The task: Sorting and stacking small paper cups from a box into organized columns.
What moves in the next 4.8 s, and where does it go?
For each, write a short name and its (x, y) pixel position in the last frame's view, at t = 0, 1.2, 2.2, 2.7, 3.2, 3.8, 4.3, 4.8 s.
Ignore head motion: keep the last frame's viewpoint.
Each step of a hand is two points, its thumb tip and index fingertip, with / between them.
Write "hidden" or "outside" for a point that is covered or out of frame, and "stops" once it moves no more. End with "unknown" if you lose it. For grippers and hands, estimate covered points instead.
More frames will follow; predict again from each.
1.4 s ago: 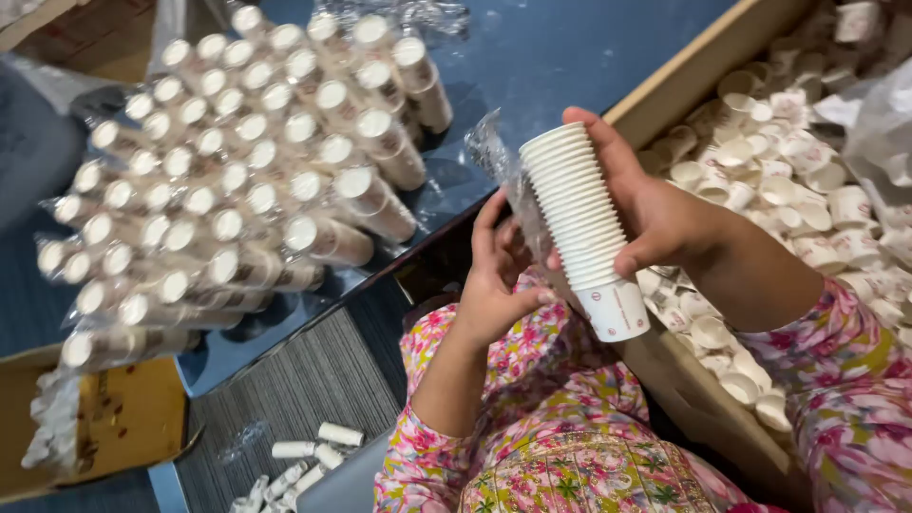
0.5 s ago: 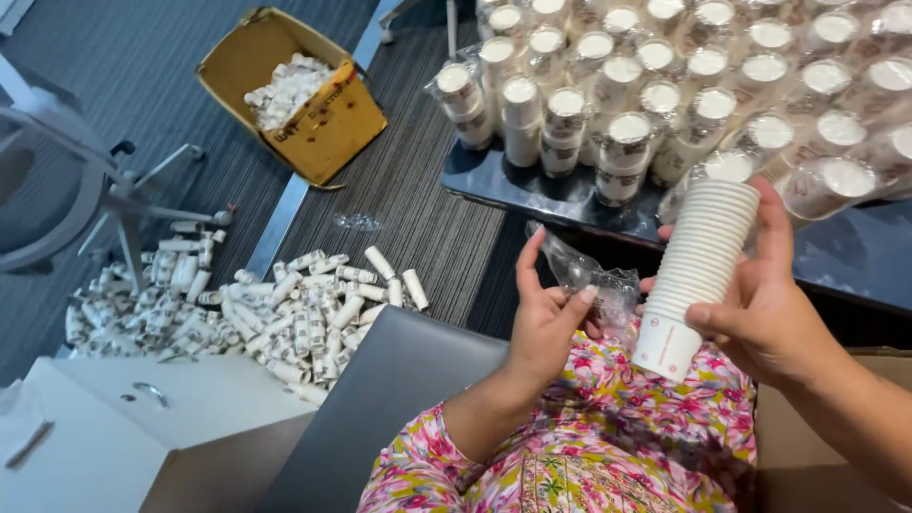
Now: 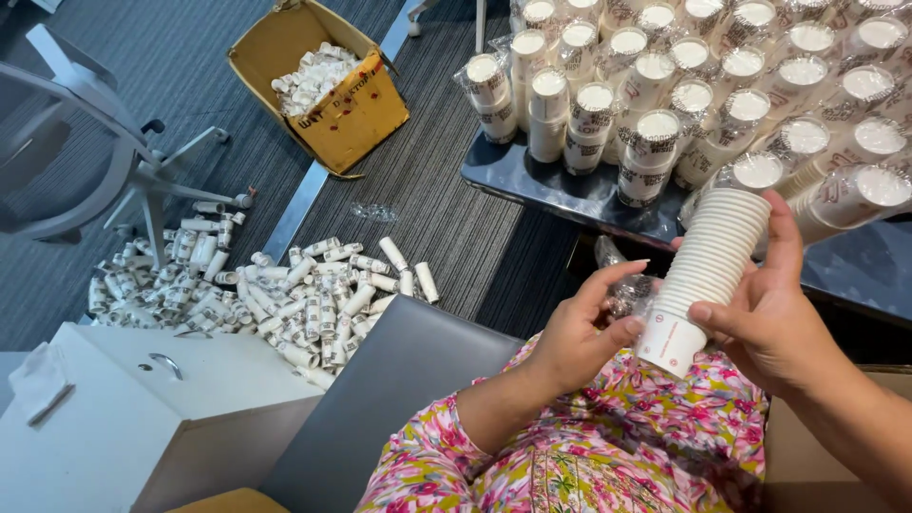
tall stack of white paper cups: (704, 279) (686, 268) (730, 236) (681, 244) (635, 283) (670, 259) (623, 289) (600, 293)
clear plastic sleeve: (624, 289) (594, 302) (608, 308) (606, 339) (584, 322) (598, 288) (583, 306) (579, 295)
left hand: (643, 325)/(636, 269) (583, 292)/(574, 275) (607, 328)/(591, 278) (610, 341)/(599, 291) (612, 339)/(597, 283) (636, 335)/(587, 240) (618, 333)/(577, 255) (605, 323)/(571, 252)
right hand: (698, 313)/(764, 194) (678, 299)/(749, 187) (706, 267)/(835, 179) (642, 294)/(773, 183) (604, 339)/(684, 268) (626, 318)/(740, 230) (645, 317)/(655, 287) (604, 336)/(605, 276)

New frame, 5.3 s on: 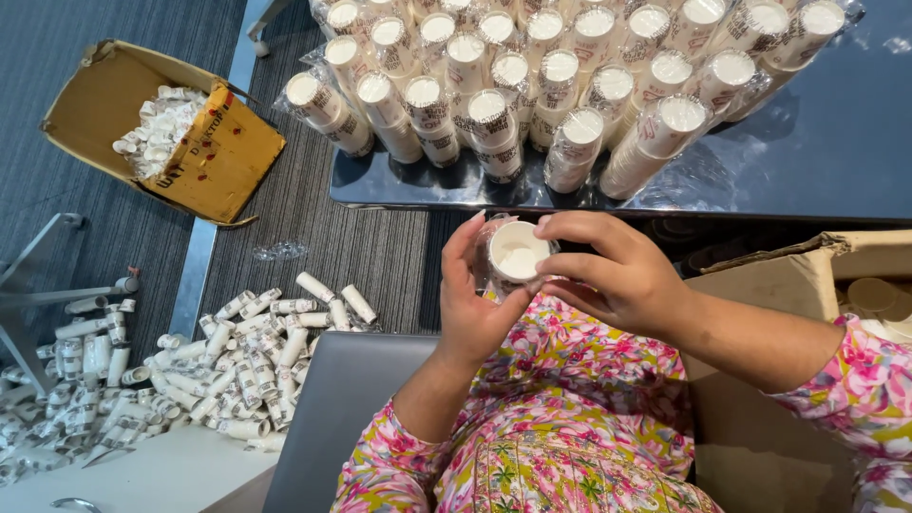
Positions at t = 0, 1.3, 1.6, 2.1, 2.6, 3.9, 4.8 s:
tall stack of white paper cups: (517, 254) (541, 317) (572, 330) (571, 288) (500, 286) (743, 85) (773, 50)
clear plastic sleeve: (506, 254) (539, 311) (572, 327) (572, 285) (500, 286) (743, 85) (773, 50)
left hand: (535, 285)/(479, 219) (505, 266)/(484, 248) (537, 249)/(516, 223) (613, 352)/(566, 344) (564, 282)/(499, 225) (584, 277)/(574, 234) (738, 323)/(755, 295)
right hand: (549, 292)/(544, 264) (536, 300)/(532, 259) (548, 269)/(557, 244) (573, 178)/(570, 182) (559, 228)/(557, 179) (712, 130)/(735, 93) outside

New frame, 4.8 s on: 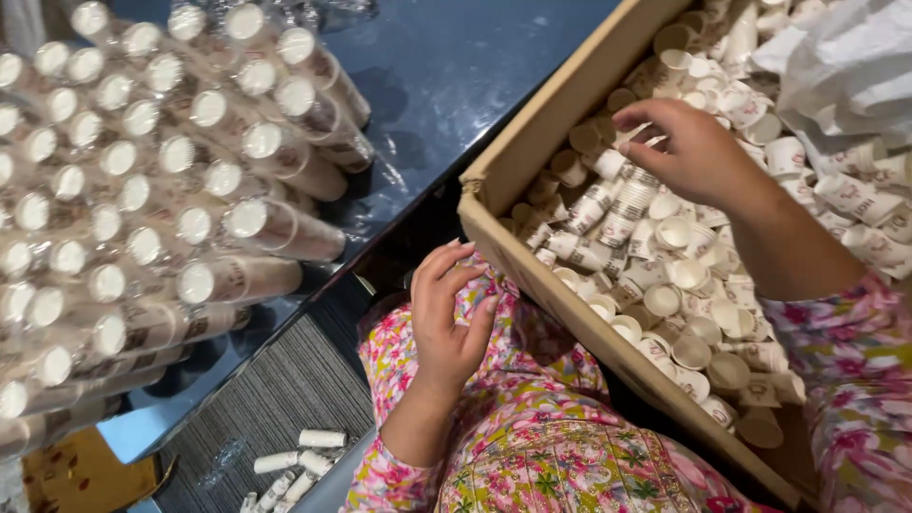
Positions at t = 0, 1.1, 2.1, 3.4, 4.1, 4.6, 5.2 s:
short stack of white paper cups: hidden (577, 216) (590, 203) (599, 216) (608, 212) (614, 222) (620, 215)
small paper cup with red print: hidden hidden (591, 186) (651, 180) hidden hidden hidden
left hand: (495, 294)/(479, 271) (596, 210)/(580, 172) (592, 234)/(588, 163) (592, 252)/(597, 163) (593, 246)/(609, 179) (603, 258)/(618, 166) (602, 252)/(623, 183)
right hand: (625, 148)/(621, 118) (573, 225)/(576, 217) (584, 199)/(587, 186) (682, 191)/(701, 176) (582, 259)/(575, 258) (671, 222)/(682, 218) (660, 232)/(657, 232)

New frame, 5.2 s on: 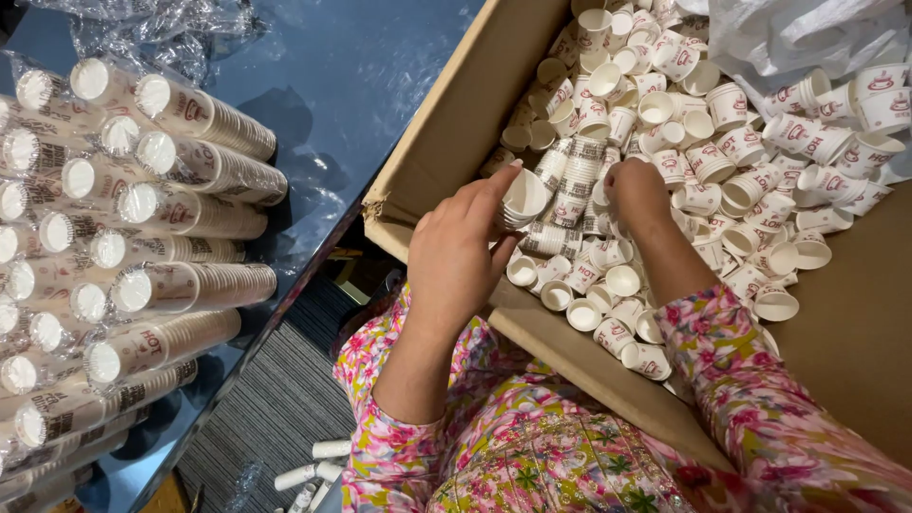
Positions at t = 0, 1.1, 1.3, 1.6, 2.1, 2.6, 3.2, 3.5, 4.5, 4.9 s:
short stack of white paper cups: (520, 200) (532, 224) (531, 220) (530, 218) (523, 214) (514, 214) (523, 209) (514, 204) (495, 201) (500, 221)
small paper cup with red print: hidden hidden hidden hidden (566, 178) (524, 197) hidden hidden hidden hidden
small paper cup with red print: hidden hidden hidden hidden hidden hidden hidden hidden (574, 150) (516, 201)
left hand: (515, 240)/(511, 168) (519, 257)/(529, 183) (518, 249)/(523, 180) (520, 249)/(521, 180) (520, 249)/(513, 179) (525, 250)/(508, 156) (526, 247)/(509, 173) (521, 249)/(498, 159) (507, 242)/(486, 150) (522, 250)/(506, 162)
right hand: (611, 184)/(609, 184) (619, 128)/(606, 126) (655, 130)/(690, 104) (626, 177)/(638, 164) (581, 186)/(567, 161) (546, 219)/(532, 207) (566, 221)/(555, 191) (618, 159)/(629, 146) (572, 180)/(568, 147) (547, 211)/(533, 201)

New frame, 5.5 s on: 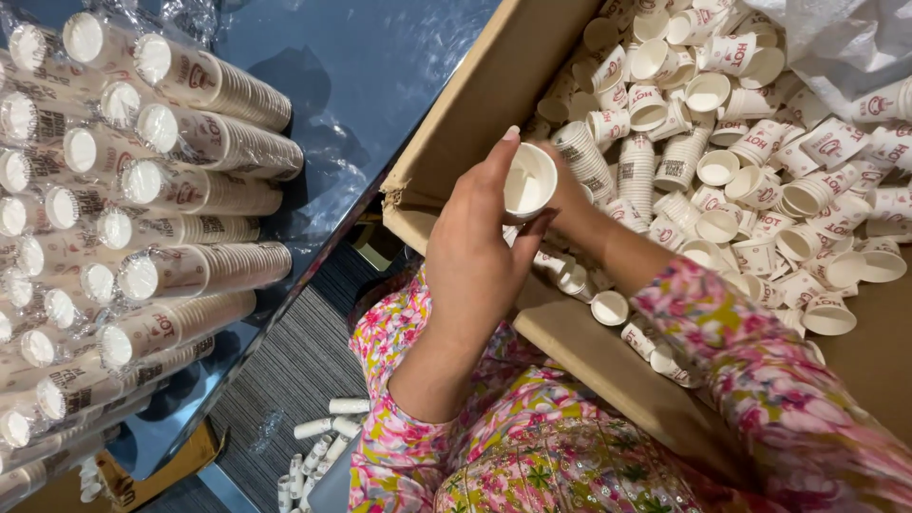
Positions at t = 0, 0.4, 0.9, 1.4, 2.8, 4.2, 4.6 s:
short stack of white paper cups: (523, 185) (521, 186) (528, 195) (500, 171) (506, 163) (528, 159) (519, 162)
left hand: (551, 215)/(509, 135) (551, 217)/(506, 133) (556, 228)/(497, 132) (533, 206)/(481, 141) (534, 202)/(487, 128) (539, 211)/(513, 131) (533, 214)/(504, 132)
right hand: (503, 183)/(506, 164) (511, 199)/(506, 165) (559, 198)/(522, 176) (504, 164)/(501, 142) (491, 163)/(488, 139) (499, 179)/(493, 153) (485, 173)/(482, 152)

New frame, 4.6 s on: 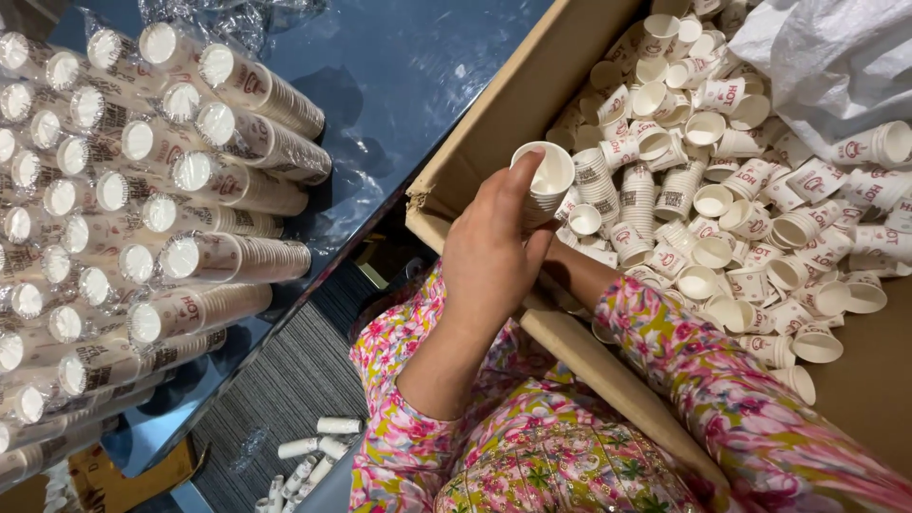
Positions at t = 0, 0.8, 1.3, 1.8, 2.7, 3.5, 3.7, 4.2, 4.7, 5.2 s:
short stack of white paper cups: (540, 182) (575, 206) (568, 188) (571, 186) (592, 191) (617, 200) (624, 209) (644, 217) (636, 203) (628, 201)
small paper cup with red print: hidden hidden hidden hidden hidden (682, 187) (697, 168) hidden hidden hidden
left hand: (548, 231)/(531, 154) (569, 254)/(569, 151) (563, 236)/(556, 158) (568, 235)/(560, 151) (576, 248)/(580, 152) (593, 249)/(637, 137) (600, 258)/(644, 141) (614, 266)/(663, 170) (612, 258)/(644, 154) (609, 257)/(631, 149)
right hand: (499, 199)/(497, 179) (612, 189)/(621, 140) (654, 137)/(668, 134) (588, 190)/(603, 169) (634, 145)/(644, 134) (703, 155)/(707, 140) (710, 141)/(721, 127) (678, 184)/(671, 164) (709, 250)/(711, 245) (656, 227)/(646, 234)

